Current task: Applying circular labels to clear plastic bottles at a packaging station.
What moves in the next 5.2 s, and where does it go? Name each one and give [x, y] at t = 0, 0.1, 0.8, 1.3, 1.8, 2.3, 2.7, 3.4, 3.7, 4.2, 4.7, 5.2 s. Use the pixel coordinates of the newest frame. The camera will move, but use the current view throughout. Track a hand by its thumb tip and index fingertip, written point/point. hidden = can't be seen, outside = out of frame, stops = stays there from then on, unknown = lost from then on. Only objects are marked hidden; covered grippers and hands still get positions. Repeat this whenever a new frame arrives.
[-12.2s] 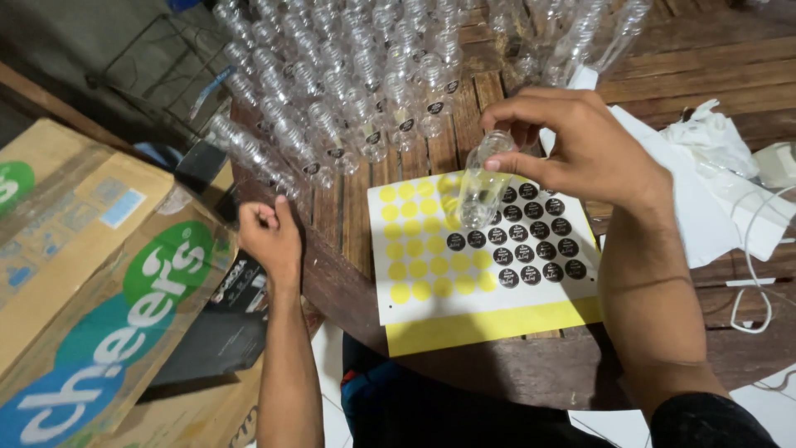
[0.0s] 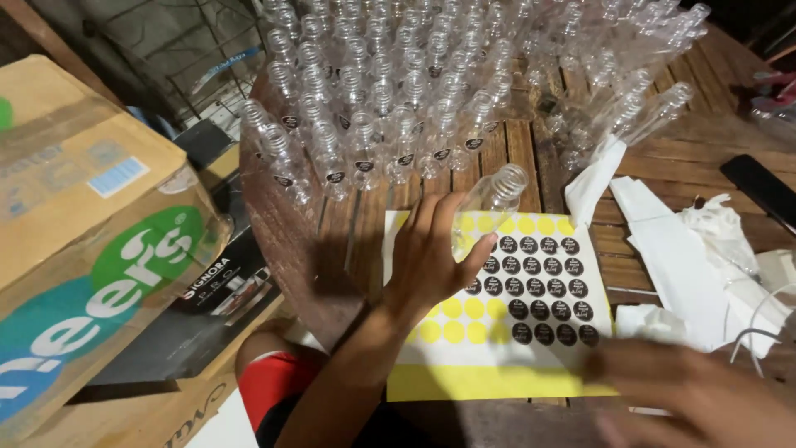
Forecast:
clear plastic bottle: [485, 209] [480, 203] [387, 199] [356, 200] stops
yellow and white sticker sheet: [498, 305] [498, 305] [498, 305] [498, 305] [498, 305] [498, 305] [498, 305] [510, 307] [524, 320] [527, 305] [512, 310] [512, 318]
left hand: [494, 241]/[467, 199] [487, 235]/[460, 195] [396, 229]/[377, 188] [355, 220]/[348, 194] [350, 258]/[326, 233] [445, 322]/[401, 273] [450, 323]/[404, 271] [468, 353]/[409, 275] [428, 312]/[424, 264] [529, 412]/[527, 366] [467, 337]/[459, 294] [489, 339]/[489, 315]

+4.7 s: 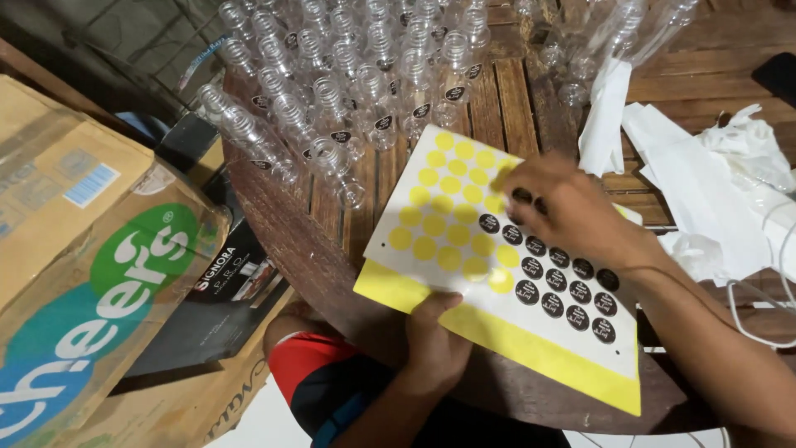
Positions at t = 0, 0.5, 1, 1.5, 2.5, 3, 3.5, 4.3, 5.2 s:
yellow and white sticker sheet: [507, 264] [506, 272] [502, 265] [492, 278] [489, 267] [513, 268] [498, 273] stops
round black label: [489, 224] [490, 229] [490, 235] [487, 249] [489, 227] [491, 216] [518, 211] [421, 237] [402, 208]
left hand: [460, 297]/[452, 254] [481, 296]/[480, 272] [467, 271]/[461, 250] [466, 276]/[447, 247] [461, 281]/[449, 263] [497, 322]/[493, 295] [477, 351]/[481, 350] [398, 247]/[407, 251] [400, 287]/[384, 253]
right hand: [507, 216]/[498, 191] [479, 260]/[475, 236] [489, 257]/[484, 236] [492, 265]/[491, 259] [487, 234]/[497, 234] [499, 216]/[505, 197] [537, 213]/[561, 189] [427, 260]/[429, 239] [409, 219]/[412, 194]

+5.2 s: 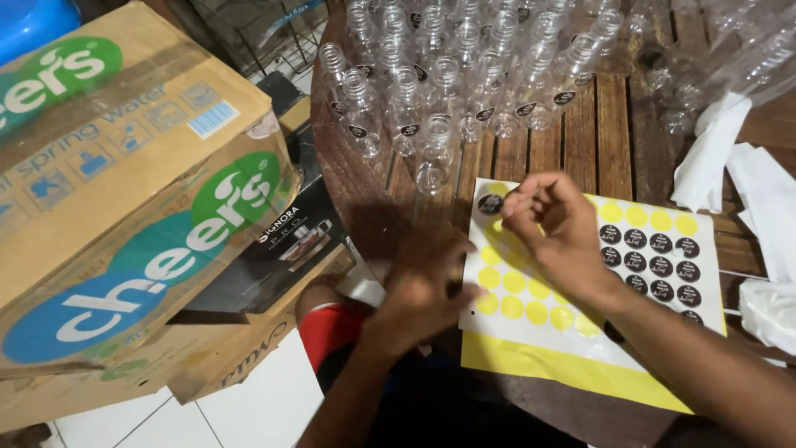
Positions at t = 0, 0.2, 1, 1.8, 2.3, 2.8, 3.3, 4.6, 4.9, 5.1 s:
clear plastic bottle: [433, 154] [433, 154] [435, 152] [454, 158] [457, 161] [469, 165] [485, 163] stops
round black label: [490, 204] [491, 194] [462, 197] [501, 188] [509, 184] [506, 185] [491, 189] [493, 184] stops
left hand: [489, 282]/[475, 244] [518, 315]/[514, 268] [453, 182]/[404, 141] [441, 177]/[463, 122] [433, 166]/[480, 128] [455, 160]/[472, 126] [482, 160]/[469, 129] [474, 173]/[465, 122] [477, 175]/[464, 124] [480, 176]/[463, 124]
right hand: [507, 216]/[519, 192] [509, 199]/[523, 181] [475, 205]/[487, 199] [510, 198]/[537, 201] [522, 193]/[547, 198] [519, 193]/[544, 199] [502, 200]/[540, 211] [503, 196]/[540, 208] stops

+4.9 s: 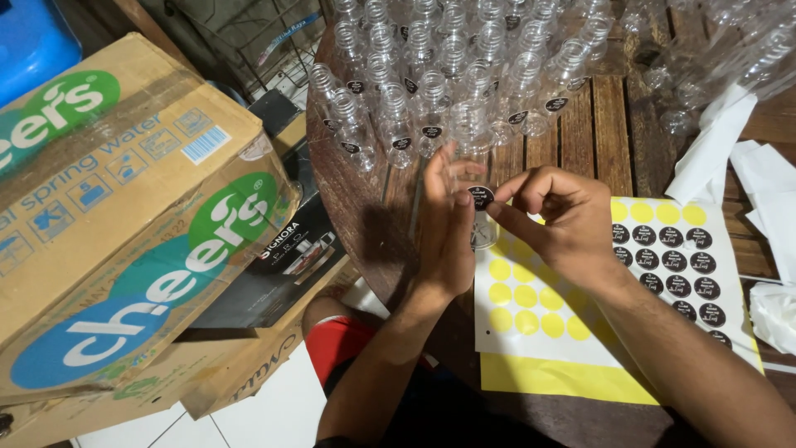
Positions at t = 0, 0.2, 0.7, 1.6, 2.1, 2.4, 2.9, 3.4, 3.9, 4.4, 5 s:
clear plastic bottle: [473, 180] [474, 181] [474, 182] [473, 182] [473, 183] [473, 186] [478, 185] [492, 189] [492, 195] [472, 210] [478, 220]
round black label: [479, 198] [480, 198] [479, 198] [478, 198] [477, 200] [479, 200] [481, 203] [491, 210] [489, 219] [468, 224] [473, 234]
folded white tissue: [709, 147] [709, 147] [709, 147] [709, 147] [709, 147] [709, 147] [709, 147] [709, 147] [709, 147] [709, 147] [740, 136]
left hand: [459, 195]/[449, 140] [462, 196]/[448, 140] [467, 197]/[450, 143] [473, 200]/[448, 145] [475, 201]/[448, 148] [469, 197]/[446, 147] [480, 203]/[456, 150] [471, 208]/[458, 148] [474, 218]/[455, 153] [484, 230]/[452, 166] [490, 237]/[464, 169]
right hand: [490, 210]/[527, 221] [492, 209]/[527, 221] [491, 210]/[527, 222] [491, 210]/[528, 222] [490, 211]/[527, 222] [492, 211]/[529, 223] [497, 197]/[531, 189] [490, 205]/[515, 187] [486, 214]/[512, 196] [633, 161]/[647, 171] [722, 151]/[729, 144]

